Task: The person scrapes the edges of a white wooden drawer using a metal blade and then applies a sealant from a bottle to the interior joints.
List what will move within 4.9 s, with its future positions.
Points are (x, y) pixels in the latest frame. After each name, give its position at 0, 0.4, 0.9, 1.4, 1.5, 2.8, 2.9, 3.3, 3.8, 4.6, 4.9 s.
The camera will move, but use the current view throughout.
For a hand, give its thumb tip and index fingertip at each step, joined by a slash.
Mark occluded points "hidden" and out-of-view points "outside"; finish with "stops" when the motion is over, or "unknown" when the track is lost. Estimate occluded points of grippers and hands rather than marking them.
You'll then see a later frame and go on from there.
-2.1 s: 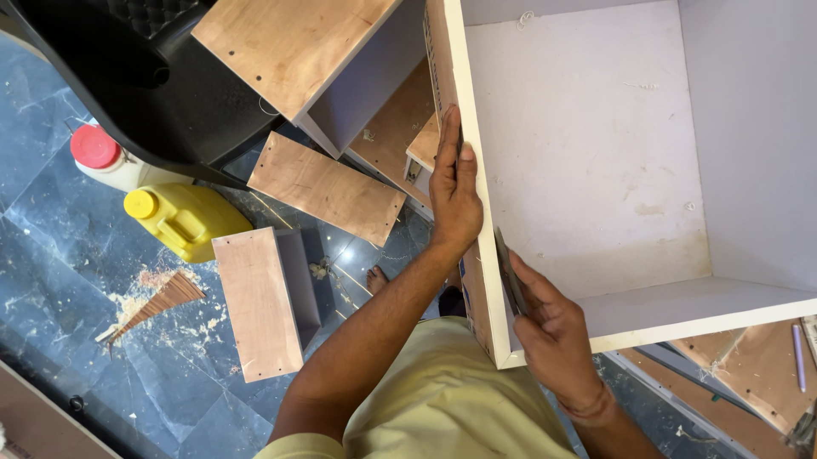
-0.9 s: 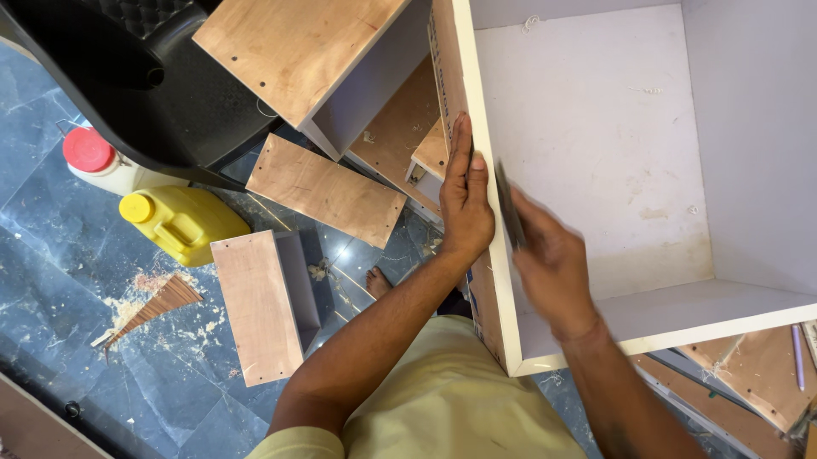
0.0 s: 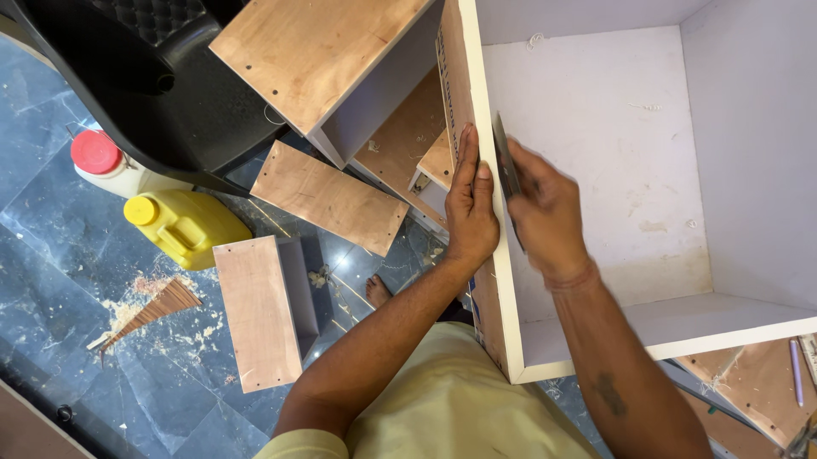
white wooden drawer: (628, 168) (626, 171) (627, 179) (631, 170) (632, 168) (647, 160) (652, 158) (689, 211) (769, 322) (650, 219) (639, 211)
slotted metal blade: (507, 168) (504, 148) (496, 135) (502, 156) (506, 173) (730, 252) (731, 255) (672, 267) (675, 349) (475, 116) (474, 113)
left hand: (483, 167)/(473, 129) (483, 167)/(474, 128) (481, 168)/(471, 130) (484, 167)/(475, 128) (484, 166)/(474, 127) (481, 21)/(422, 1) (482, 82)/(428, 54) (515, 287)/(456, 227) (585, 312)/(577, 287) (473, 257)/(454, 217) (470, 254)/(451, 216)
right hand: (510, 203)/(505, 143) (508, 185)/(501, 126) (496, 161)/(491, 106) (503, 187)/(496, 130) (504, 182)/(498, 126) (736, 270)/(756, 203) (746, 271)/(757, 207) (680, 293)/(676, 220) outside/(703, 324) (479, 55)/(478, 23) (474, 58)/(478, 20)

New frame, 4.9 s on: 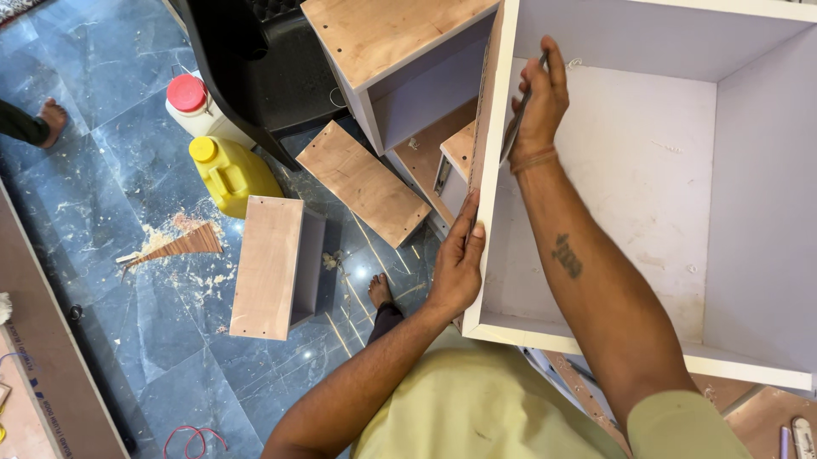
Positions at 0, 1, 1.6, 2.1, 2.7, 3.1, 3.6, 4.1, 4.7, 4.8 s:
white wooden drawer: (641, 189) (617, 190) (614, 197) (614, 203) (611, 200) (609, 195) (605, 190) (606, 194) (601, 198) (600, 201)
slotted metal blade: (520, 115) (505, 163) (501, 173) (511, 171) (501, 177) (493, 202) (491, 205) (489, 226) (483, 242) (485, 246)
left hand: (482, 226)/(475, 191) (475, 223)/(473, 190) (472, 223)/(472, 191) (474, 224)/(473, 192) (472, 224)/(472, 191) (471, 220)/(471, 188) (471, 217)/(470, 185) (472, 216)/(471, 183) stops
right hand: (532, 63)/(543, 38) (514, 117)/(526, 88) (500, 128)/(513, 99) (521, 133)/(532, 108) (508, 135)/(515, 109) (500, 158)/(507, 132) (498, 164)/(504, 136) (496, 183)/(502, 156) (487, 205)/(490, 180) (491, 202)/(492, 181)

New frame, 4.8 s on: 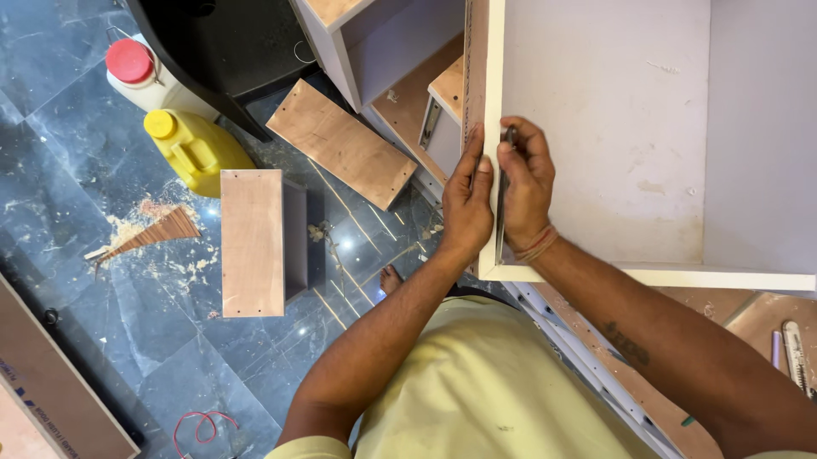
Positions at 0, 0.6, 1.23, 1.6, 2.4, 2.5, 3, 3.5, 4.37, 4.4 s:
white wooden drawer: (638, 124) (638, 127) (641, 128) (666, 135) (666, 145) (667, 141) (684, 132) (662, 125) (688, 133) (679, 131)
slotted metal blade: (503, 194) (507, 172) (516, 184) (718, 269) (732, 296) (743, 273) (737, 277) (738, 288) (787, 328) (808, 335)
left hand: (483, 158)/(480, 123) (483, 161)/(477, 126) (484, 160)/(474, 125) (521, 271)/(511, 244) (530, 258)/(526, 219) (516, 250)/(495, 194) (498, 205)/(475, 149) (495, 106)/(471, 51) (593, 301)/(588, 257) (607, 312)/(597, 267)
right hand: (505, 146)/(504, 122) (519, 121)/(521, 99) (517, 145)/(522, 114) (787, 228)/(782, 190) (776, 257)/(754, 239) (779, 238)/(759, 217) (777, 237)/(770, 202) (782, 252)/(779, 215) outside outside

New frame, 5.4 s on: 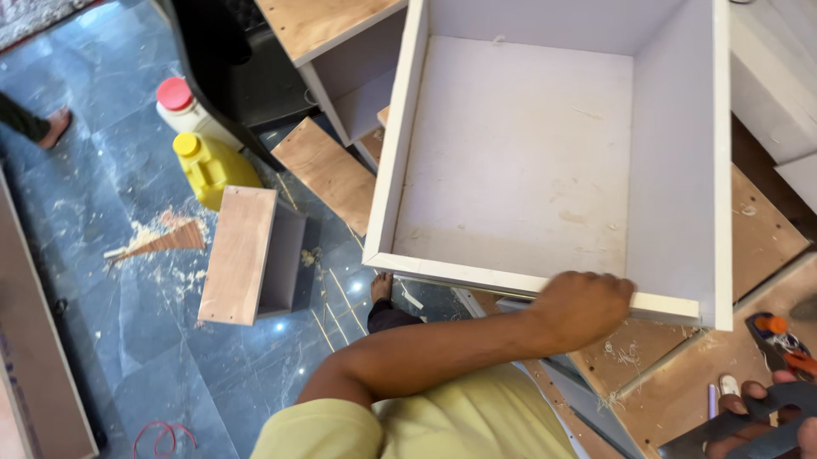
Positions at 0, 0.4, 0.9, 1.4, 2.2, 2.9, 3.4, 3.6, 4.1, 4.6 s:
white wooden drawer: (543, 147) (533, 163) (535, 164) (536, 164) (536, 162) (536, 153) (546, 156) (545, 161) (540, 168) (534, 166)
slotted metal blade: (740, 421) (717, 375) (725, 376) (703, 395) (726, 426) (740, 381) (678, 380) (661, 384) (656, 403) (640, 405)
left hand: (603, 311)/(607, 299) (462, 296)/(458, 278) (394, 284)/(399, 262) (412, 281)/(406, 244) (397, 169)/(375, 138) (371, 250)/(363, 210) (382, 196)/(369, 189) (367, 157)/(363, 170) (423, 314)/(427, 273) (426, 300)/(413, 283)
right hand: (805, 423)/(776, 392) (777, 347)/(750, 330) (775, 344)/(750, 320) (752, 367)/(760, 338) (761, 400)/(773, 381) (720, 382)/(747, 363) (658, 374)/(682, 343) (639, 387)/(662, 356) (615, 385)/(632, 363) (613, 392)/(628, 371)

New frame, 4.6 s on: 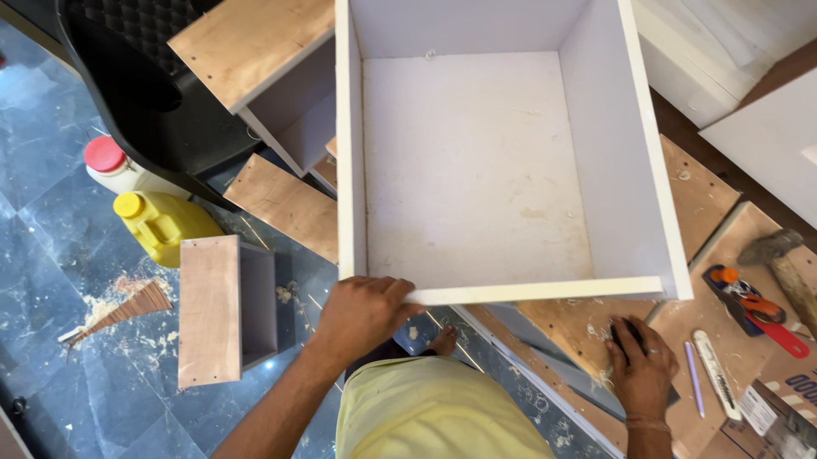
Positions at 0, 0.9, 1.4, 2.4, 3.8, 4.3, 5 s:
white wooden drawer: (492, 153) (470, 179) (462, 184) (473, 161) (465, 161) (475, 144) (485, 125)
slotted metal blade: (634, 351) (607, 328) stops
small orange and red hand plane: (747, 306) (747, 306) (747, 306) hidden (670, 296) (685, 344) (554, 363)
left hand: (418, 307)/(402, 292) (413, 26)/outside (348, 74)/(340, 42) (337, 183)/(314, 162) (476, 293)/(488, 267) (564, 294)/(605, 267) (524, 378)/(588, 351)
right hand: (607, 344)/(617, 321) (451, 291)/(525, 297) (531, 321)/(590, 288) (645, 191)/(655, 146) (663, 317)/(706, 296) (659, 345)/(694, 356) (520, 392)/(550, 371)

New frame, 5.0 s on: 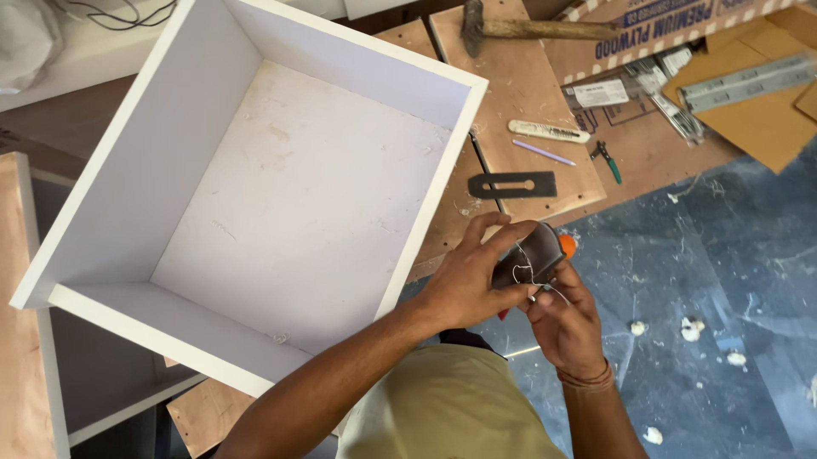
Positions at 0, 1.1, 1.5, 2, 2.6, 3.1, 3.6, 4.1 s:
white wooden drawer: (271, 198) (271, 198) (271, 198) (254, 193) (254, 176) (260, 175) (257, 170) (255, 172)
small orange and red hand plane: (530, 259) (476, 306) (563, 272) (458, 172) (452, 188) (479, 136) (503, 81) (502, 62)
left hand: (532, 293)/(532, 222) (491, 301)/(483, 249) (488, 280)/(473, 280) (457, 60)/(451, 67) (457, 59)/(454, 64) (461, 58)/(458, 65) (464, 64)/(462, 67) (460, 59)/(457, 62)
right hand: (543, 298)/(536, 257) (535, 321)/(572, 284) (530, 290)/(558, 246) (458, 167)/(492, 143) (452, 184)/(482, 159) (486, 123)/(515, 106) (517, 59)/(535, 43) (512, 47)/(532, 30)

